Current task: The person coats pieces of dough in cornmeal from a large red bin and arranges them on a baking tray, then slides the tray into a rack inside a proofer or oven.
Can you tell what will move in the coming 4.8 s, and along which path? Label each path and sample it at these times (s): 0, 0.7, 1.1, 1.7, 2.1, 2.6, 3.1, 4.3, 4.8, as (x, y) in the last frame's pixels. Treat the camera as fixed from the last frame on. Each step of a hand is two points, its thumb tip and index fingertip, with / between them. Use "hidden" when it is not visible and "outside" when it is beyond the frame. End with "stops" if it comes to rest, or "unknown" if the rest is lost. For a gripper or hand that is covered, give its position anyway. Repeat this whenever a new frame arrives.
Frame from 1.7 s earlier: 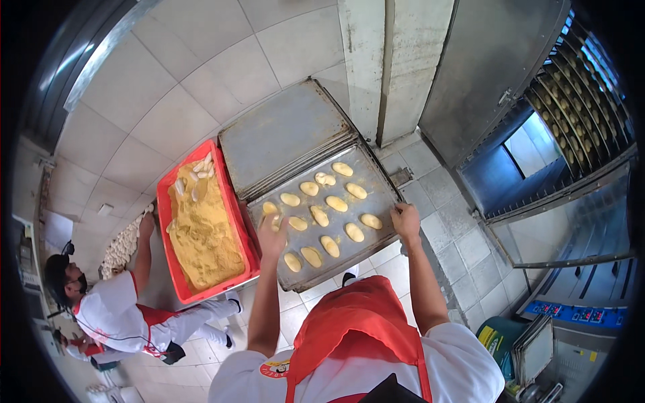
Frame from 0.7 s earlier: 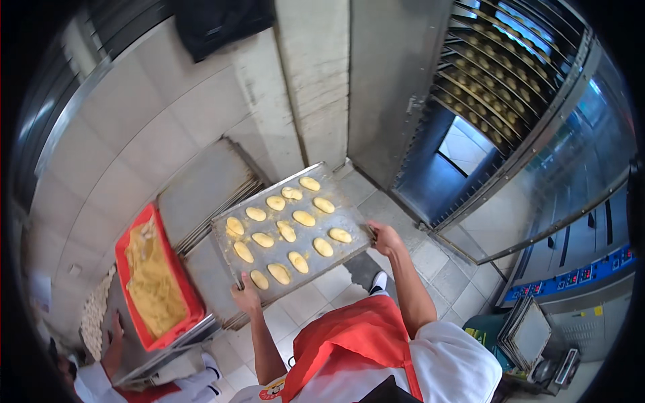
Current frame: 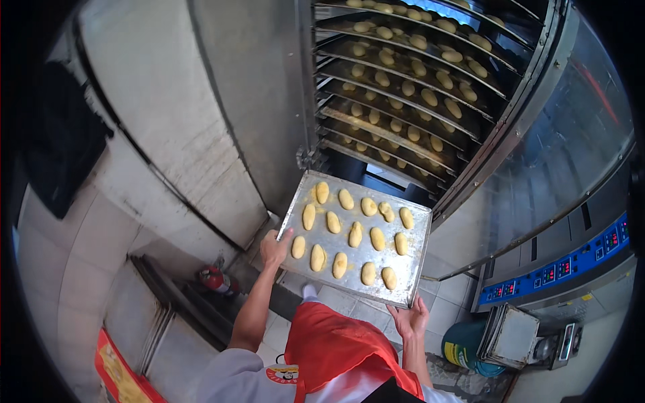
metal baking tray: (355, 238) (369, 189) (379, 168) hidden hidden hidden hidden hidden hidden
left hand: (290, 231)/(280, 238) (317, 174)/(313, 182) (287, 208)/(282, 208) (255, 373)/(250, 371) outside outside outside (110, 369)/(116, 364) outside/(131, 395)
right hand: (421, 297)/(412, 284) (426, 237)/(416, 232) (366, 219)/(360, 216) (294, 346)/(273, 336) outside outside (155, 402)/outside (109, 361)/(116, 360) (139, 399)/(129, 391)

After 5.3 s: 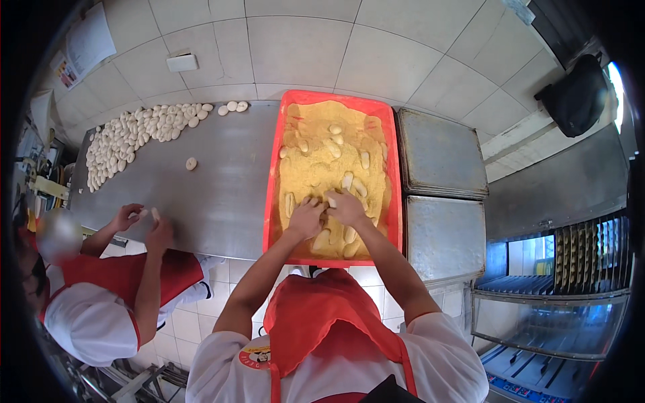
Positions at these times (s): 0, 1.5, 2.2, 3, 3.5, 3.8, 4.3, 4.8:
oval dough piece: hidden (394, 244) (420, 261) stops
oval dough piece: hidden (407, 255) (450, 249) (445, 260) stops
oval dough piece: hidden (414, 252) (461, 257) stops
oval dough piece: hidden (424, 247) (448, 249) (466, 251) (472, 253) stops
left hand: (320, 217)/(323, 201) (400, 252)/(403, 240) (447, 254)/(440, 246) (436, 263)/(439, 252) (349, 229)/(344, 225) (322, 219)/(320, 206) (330, 234)/(326, 224) (344, 220)/(341, 214)
right hand: (333, 203)/(331, 191) (414, 253)/(415, 246) (454, 255)/(453, 249) (465, 257)/(467, 251) (422, 238)/(419, 230) (357, 222)/(355, 212) (354, 229)/(352, 220) (365, 253)/(366, 243)

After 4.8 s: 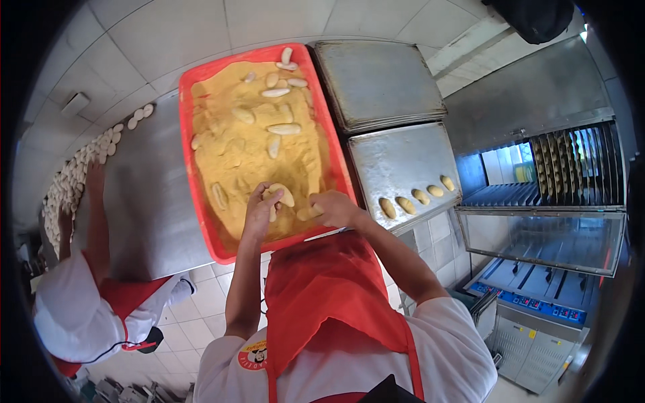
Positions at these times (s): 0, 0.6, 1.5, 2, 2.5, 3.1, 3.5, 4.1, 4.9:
oval dough piece: hidden (394, 180) (418, 173) stops
oval dough piece: hidden (405, 166) (419, 167) (422, 168) (428, 170) stops
left hand: (284, 191)/(280, 184) (383, 183)/(382, 175) (389, 184)/(390, 175) (363, 173)/(358, 155) (273, 199)/(233, 185) (255, 141)/(251, 132) (250, 165)/(243, 157) (298, 167)/(295, 163) (405, 129)/(394, 128)
right hand: (320, 219)/(318, 207) (408, 172)/(405, 165) (430, 168)/(432, 161) (421, 173)/(421, 168) (287, 202)/(292, 173) (289, 123)/(293, 117) (292, 157)/(300, 146) (305, 206)/(311, 199) (420, 138)/(421, 136)

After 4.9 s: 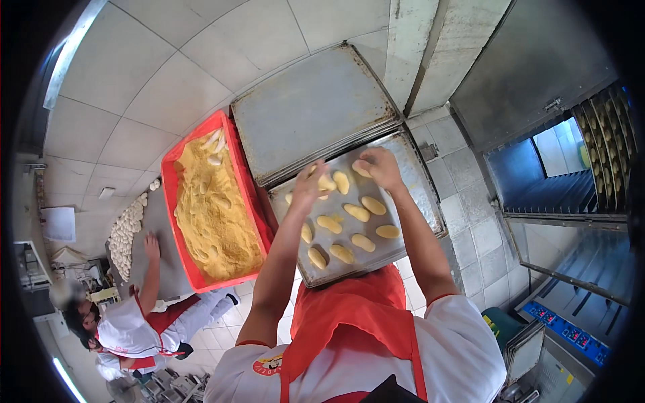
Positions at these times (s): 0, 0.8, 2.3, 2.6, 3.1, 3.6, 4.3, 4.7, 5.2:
metal baking tray: (353, 209) (353, 209) (448, 221) (536, 211) (567, 184) (571, 169) (578, 160) stops
oval dough piece: (316, 258) (316, 258) (389, 248) (515, 200) (559, 152) (559, 136) (574, 129) hidden hidden
oval dough piece: (342, 254) (342, 254) (411, 256) (516, 217) (557, 170) (563, 155) (578, 146) hidden hidden
oval dough piece: (363, 242) (363, 242) (433, 257) (523, 230) (558, 187) (569, 171) (582, 161) hidden hidden
oval dough piece: (387, 232) (387, 232) (455, 260) (529, 242) (559, 206) (574, 189) (586, 177) hidden hidden
oval dough piece: (412, 217) (412, 217) (476, 261) (536, 255) (561, 224) (579, 206) (589, 193) hidden hidden
oval dough piece: (305, 233) (305, 233) (398, 213) (526, 178) (568, 145) (569, 130) hidden hidden hidden
oval dough piece: (330, 224) (330, 224) (425, 222) (533, 195) (569, 163) (574, 148) hidden hidden hidden
oval dough piece: (356, 212) (356, 212) (450, 227) (539, 211) (569, 183) (575, 168) hidden hidden hidden
oval dough piece: (374, 206) (374, 206) (465, 231) (543, 221) (570, 195) (579, 179) hidden hidden hidden
oval dough piece: (397, 191) (397, 191) (485, 233) (550, 232) (572, 211) (581, 194) hidden hidden hidden
oval dough piece: (291, 198) hidden (409, 175) (535, 156) (573, 140) hidden hidden hidden hidden
oval dough piece: (326, 183) (317, 187) (432, 177) (539, 168) (572, 154) hidden hidden hidden hidden
oval dough piece: (342, 182) (342, 182) (458, 190) (551, 187) (578, 173) hidden hidden hidden hidden
oval dough piece: (361, 168) (363, 168) (478, 193) (556, 199) (579, 189) hidden hidden hidden hidden
oval dough piece: hidden (384, 157) (497, 201) (564, 213) (583, 205) hidden hidden hidden hidden
left hand: (322, 165)/(322, 162) (320, 189)/(313, 184) (367, 223)/(365, 219) (484, 163)/(481, 163) (537, 127)/(527, 128) (547, 123)/(540, 124) (556, 127)/(548, 121) (535, 167)/(527, 162) (494, 238)/(481, 233)
right hand: (359, 166)/(362, 161) (390, 162)/(392, 154) (493, 259)/(483, 259) (544, 275)/(539, 264) (563, 248)/(561, 238) (572, 237)/(568, 227) (573, 196)/(571, 191) (574, 173)/(575, 169) (571, 167)/(566, 166)

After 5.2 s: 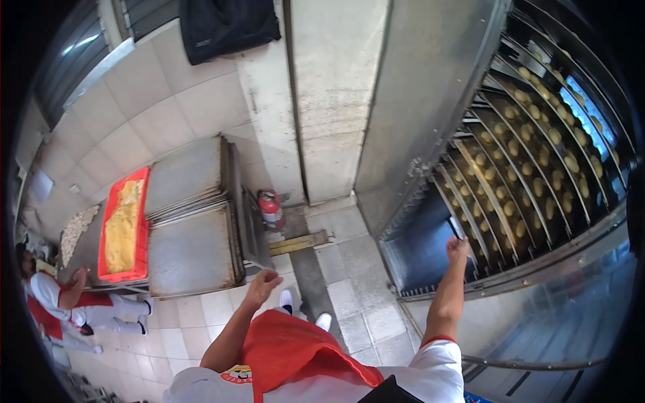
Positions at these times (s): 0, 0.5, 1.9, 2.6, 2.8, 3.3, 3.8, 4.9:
left hand: (275, 282)/(271, 279) (200, 313)/(199, 305) (124, 211)/(122, 197) (116, 202)/(124, 201) (120, 238)/(120, 221) (112, 245)/(112, 239) (112, 235)/(115, 231) (120, 265)/(124, 269)
right hand: (457, 236)/(450, 237) (232, 286)/(234, 272) (128, 197)/(137, 195) (126, 203)/(135, 201) (125, 228)/(124, 215) (121, 236)/(123, 232) (124, 247)/(123, 241) (134, 273)/(141, 270)

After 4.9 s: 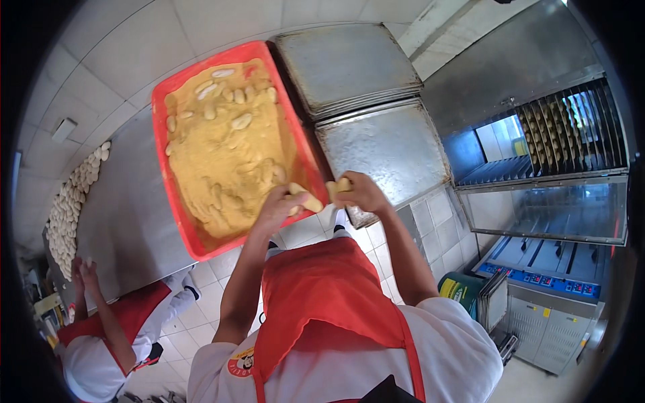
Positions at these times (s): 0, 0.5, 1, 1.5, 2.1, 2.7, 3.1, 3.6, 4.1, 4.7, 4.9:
oval dough piece: (306, 198) (381, 195) (404, 187) (392, 183) (394, 178) (401, 181) stops
oval dough piece: (334, 191) (397, 181) (415, 174) stops
oval dough piece: (345, 184) (398, 173) (433, 166) (433, 166) (433, 166) (433, 166) (433, 166) (433, 166) (433, 166) (433, 166) hidden
bunch of oval dough pieces: hidden hidden hidden hidden hidden (236, 172) (240, 188) (217, 195) (319, 172) (365, 163) (387, 162)
bunch of oval dough pieces: hidden hidden hidden hidden hidden hidden (276, 206) (241, 111) (344, 159) (392, 147) (405, 144)
left hand: (308, 194)/(307, 198) (378, 197)/(373, 184) (410, 179)/(407, 166) (378, 189)/(377, 179) (376, 203)/(375, 193) (242, 180)/(236, 168) (247, 195)/(245, 186) (215, 192)/(215, 181) (323, 169)/(320, 161) (370, 161)/(364, 147) (394, 153)/(395, 140)
right hand: (337, 197)/(341, 187) (399, 180)/(398, 173) (427, 166)/(424, 160) (413, 178)/(416, 172) (402, 181)/(400, 178) (274, 177)/(268, 172) (274, 203)/(281, 200) (243, 115)/(240, 104) (341, 164)/(340, 158) (393, 149)/(395, 143) (410, 141)/(405, 140)

